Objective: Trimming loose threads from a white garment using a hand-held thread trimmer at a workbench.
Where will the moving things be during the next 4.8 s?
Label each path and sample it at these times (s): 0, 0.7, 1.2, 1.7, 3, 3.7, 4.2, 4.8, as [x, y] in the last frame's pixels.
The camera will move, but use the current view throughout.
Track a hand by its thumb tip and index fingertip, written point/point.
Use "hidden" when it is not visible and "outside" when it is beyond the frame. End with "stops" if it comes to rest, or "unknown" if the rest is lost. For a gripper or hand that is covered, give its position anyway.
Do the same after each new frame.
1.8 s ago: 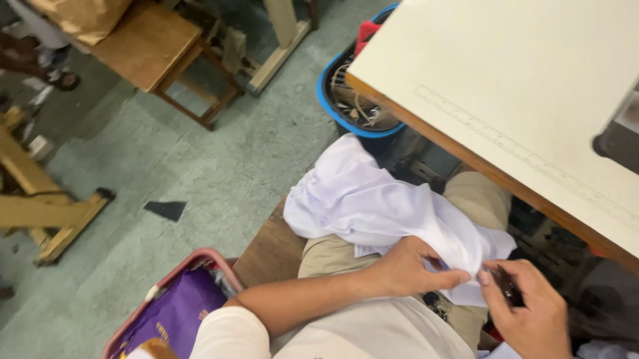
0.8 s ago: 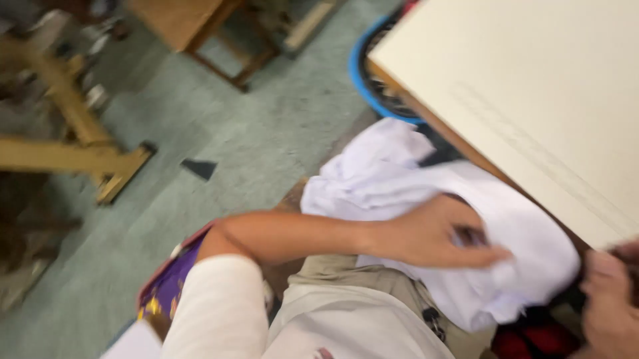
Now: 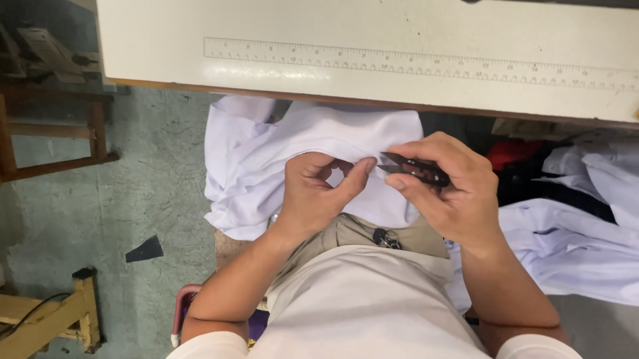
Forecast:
white garment: [305, 140] [303, 150] [306, 147] [265, 174] [357, 265] [331, 204] [327, 198] [340, 191]
black thread trimmer: [416, 170] [402, 167] [429, 160] [415, 177] hidden [455, 131] [409, 140] [403, 153]
left hand: [372, 162]/[365, 177] [368, 169]/[363, 181] [374, 168]/[365, 183] [364, 202]/[360, 192] [302, 356]/[349, 316] [376, 148]/[372, 151] [361, 129]/[366, 128] [372, 140]/[373, 136]
right hand: [388, 176]/[395, 153] [380, 174]/[389, 155] [404, 166]/[410, 148] [399, 172]/[398, 167] [481, 121]/[476, 104] [416, 146]/[442, 116] [391, 144]/[397, 127] [386, 149]/[391, 136]

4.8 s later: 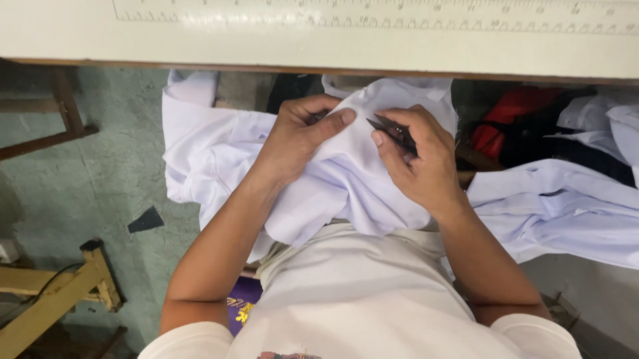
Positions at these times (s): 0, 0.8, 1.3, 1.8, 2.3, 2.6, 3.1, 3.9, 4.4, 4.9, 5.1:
white garment: [324, 179] [321, 185] [324, 187] [318, 188] [313, 202] [323, 203] [325, 200] [326, 198] [326, 201] [329, 202] [328, 193]
black thread trimmer: [395, 134] [395, 138] [418, 148] [466, 140] [428, 147] [431, 171] [411, 165] [412, 164] [413, 165] [411, 168] [419, 205]
left hand: [358, 118]/[360, 112] [362, 131]/[366, 126] [358, 128]/[364, 133] [382, 118]/[390, 126] [369, 169]/[370, 154] [360, 153]/[368, 158] [365, 151]/[373, 148] [366, 154]/[374, 143] [364, 151]/[374, 145] [364, 154]/[373, 148] [356, 141]/[365, 138]
right hand: [375, 130]/[381, 113] [378, 131]/[381, 122] [377, 140]/[386, 118] [429, 138]/[429, 143] [392, 139]/[396, 134] [384, 163]/[382, 152] [391, 157]/[391, 151] [392, 155]/[394, 152] [395, 153]/[396, 153] [391, 156]/[391, 156] [378, 208]/[385, 191]

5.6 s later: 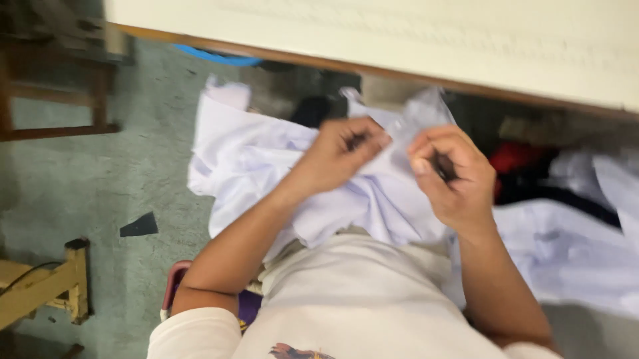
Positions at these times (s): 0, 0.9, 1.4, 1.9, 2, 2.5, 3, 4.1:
white garment: [334, 199] [314, 212] [306, 201] [334, 177] [336, 170] [333, 178] [327, 188] [326, 181]
black thread trimmer: [442, 167] [425, 138] [440, 151] [458, 166] [451, 164] [452, 161] [452, 150] hidden
left hand: [385, 140]/[389, 144] [385, 171]/[389, 167] [374, 158]/[370, 160] [385, 132]/[385, 143] [384, 130]/[381, 143] [387, 140]/[381, 153] [388, 150]/[387, 153] [310, 176]/[308, 169]
right hand: [413, 157]/[415, 157] [402, 169]/[405, 157] [420, 138]/[410, 120] [412, 152]/[417, 142] [403, 153]/[413, 133] [415, 149]/[419, 152] [424, 143]/[423, 146] [448, 140]/[450, 132]

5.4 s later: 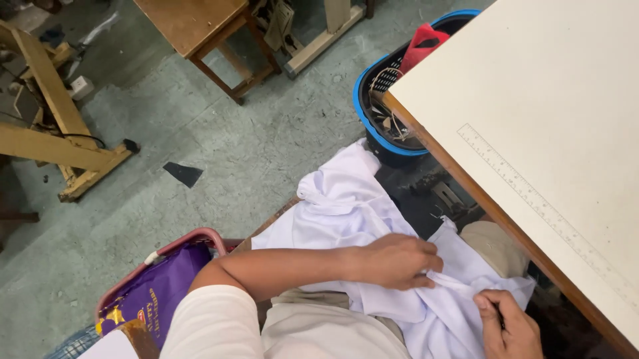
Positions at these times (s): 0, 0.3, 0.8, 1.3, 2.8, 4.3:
white garment: [379, 239] [395, 287] [408, 274] [430, 287] [426, 281] [420, 285]
black thread trimmer: hidden [510, 327] [528, 337] [483, 288] [497, 329] [471, 320]
left hand: [432, 286]/[437, 272] [419, 265]/[419, 264] [386, 274]/[375, 265] [426, 291]/[421, 289] [466, 276]/[460, 271] [444, 280]/[445, 283]
right hand: [482, 301]/[480, 302] [490, 320]/[491, 321] [508, 319]/[499, 325] [449, 302]/[451, 281] [486, 311]/[485, 303] [462, 304]/[460, 301]

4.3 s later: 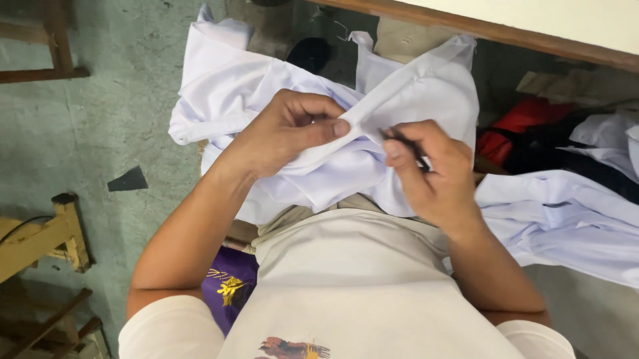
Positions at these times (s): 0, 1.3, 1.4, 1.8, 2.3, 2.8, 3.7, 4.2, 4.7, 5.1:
white garment: [329, 160] [322, 165] [322, 163] [322, 163] [325, 169] [333, 174] [353, 173] [354, 175] [356, 173] [358, 171]
black thread trimmer: [407, 150] [380, 159] [381, 158] [381, 158] [425, 138] [482, 117] [432, 165] stops
left hand: [351, 132]/[355, 134] [351, 127]/[357, 136] [351, 127]/[358, 136] [353, 129]/[359, 138] [353, 135]/[357, 149] [376, 135]/[375, 137] [399, 134]/[403, 142] [400, 137]/[405, 144] [403, 136]/[407, 144] [400, 136]/[408, 136]
right hand: [388, 140]/[388, 136] [361, 150]/[361, 154] [362, 150]/[361, 153] [362, 151]/[362, 156] [404, 132]/[402, 127] [457, 102]/[469, 94] [418, 153]/[422, 151] [419, 151]/[424, 150] [420, 152]/[425, 151] [424, 152]/[419, 155]

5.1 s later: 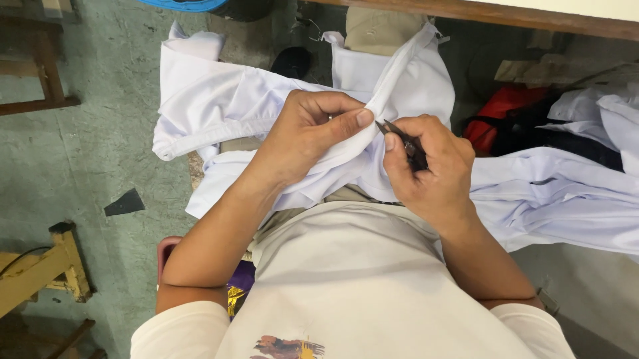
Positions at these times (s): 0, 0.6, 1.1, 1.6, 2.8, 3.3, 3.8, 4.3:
white garment: [334, 155] [337, 154] [337, 161] [335, 160] [319, 173] [321, 166] [339, 148] [304, 137]
black thread trimmer: [406, 145] [405, 144] [402, 157] [398, 207] [413, 157] [407, 180] [436, 99] [421, 145]
left hand: [370, 117]/[378, 116] [370, 118]/[377, 117] [369, 126]/[375, 128] [360, 122]/[366, 126] [359, 119]/[352, 139] [355, 109]/[348, 129] [345, 129]/[346, 126] [363, 166]/[390, 160]
right hand: [395, 131]/[392, 134] [393, 129]/[390, 132] [384, 143]/[380, 144] [378, 208]/[380, 201] [366, 145]/[382, 128] [375, 175]/[379, 179] [391, 120]/[400, 105] [398, 119]/[399, 124]

